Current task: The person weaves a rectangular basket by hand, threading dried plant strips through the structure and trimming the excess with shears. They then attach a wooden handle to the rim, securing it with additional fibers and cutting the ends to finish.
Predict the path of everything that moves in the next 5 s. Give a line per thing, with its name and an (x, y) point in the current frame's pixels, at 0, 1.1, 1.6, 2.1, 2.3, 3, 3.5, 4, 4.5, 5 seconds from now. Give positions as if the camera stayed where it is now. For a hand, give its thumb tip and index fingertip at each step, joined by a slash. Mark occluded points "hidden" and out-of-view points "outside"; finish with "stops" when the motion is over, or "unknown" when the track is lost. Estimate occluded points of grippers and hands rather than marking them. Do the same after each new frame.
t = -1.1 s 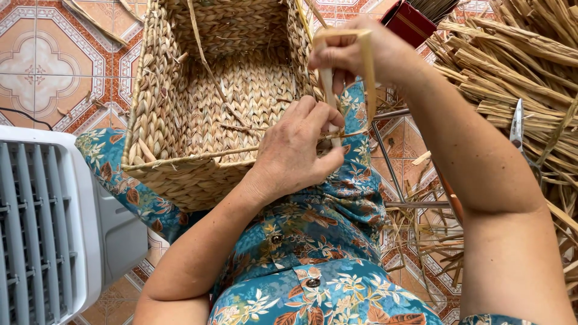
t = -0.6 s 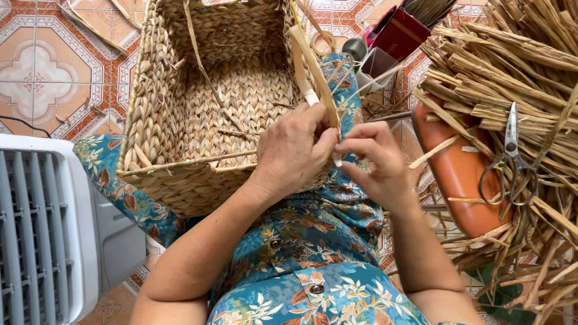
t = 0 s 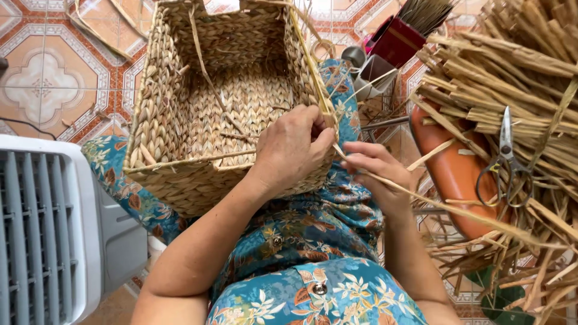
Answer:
rectangular woven basket: (230, 108) (217, 117) (245, 112) (228, 120) (224, 121) (220, 122) (178, 172) (252, 108) (247, 106) (228, 111)
long dried plant strip: (433, 203) (348, 79) (368, 75) (370, 78) (369, 78) (362, 38) (182, 3) (197, 46) (188, 194) (166, 152)
short dried plant strip: (309, 25) (309, 25) hidden hidden hidden (297, 47) (289, 35) (330, 121) (329, 104) (299, 95)
left hand: (331, 129)/(319, 130) (334, 152)/(315, 136) (189, 137)/(181, 108) (191, 169)/(183, 164) (197, 166)/(187, 160) (329, 153)/(317, 150) (101, 157)/(118, 152) (110, 103)/(132, 109) (124, 148)/(113, 123) (296, 155)/(280, 144)
right hand: (355, 177)/(354, 155) (370, 56)/(358, 57) (384, 59)/(374, 59) (388, 61)/(377, 62) (389, 61)/(379, 63) (371, 33)/(355, 40) (197, 13)/(184, 15) (211, 64)/(212, 66) (260, 197)/(255, 194) (490, 143)/(488, 133)

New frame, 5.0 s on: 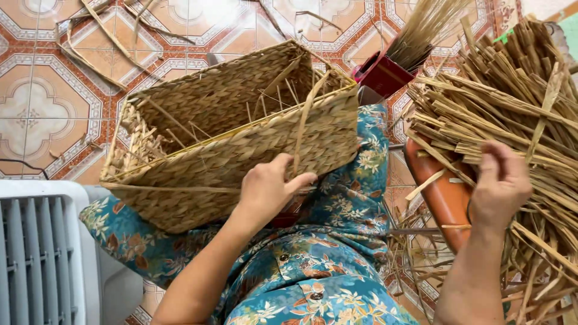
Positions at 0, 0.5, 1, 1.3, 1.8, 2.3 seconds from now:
rectangular woven basket: (237, 137) (237, 137) (237, 137) (237, 137) (218, 135) (213, 135)
short dried plant strip: (305, 117) (264, 59) (285, 70) (276, 84) (331, 79) (328, 76)
black-handled metal shears: (483, 179) (489, 170) (480, 168) (491, 182) (380, 105) (342, 82)
left hand: (305, 174)/(288, 164) (188, 40)/(183, 34) (274, 90)/(268, 65) (270, 77)/(247, 44) (331, 70)/(322, 61) (326, 68)/(320, 61)
right hand: (480, 158)/(477, 149) (484, 178)/(505, 169) (476, 200)/(497, 185) (495, 210)/(516, 194) (395, 138)/(393, 97) (370, 111)/(350, 74)

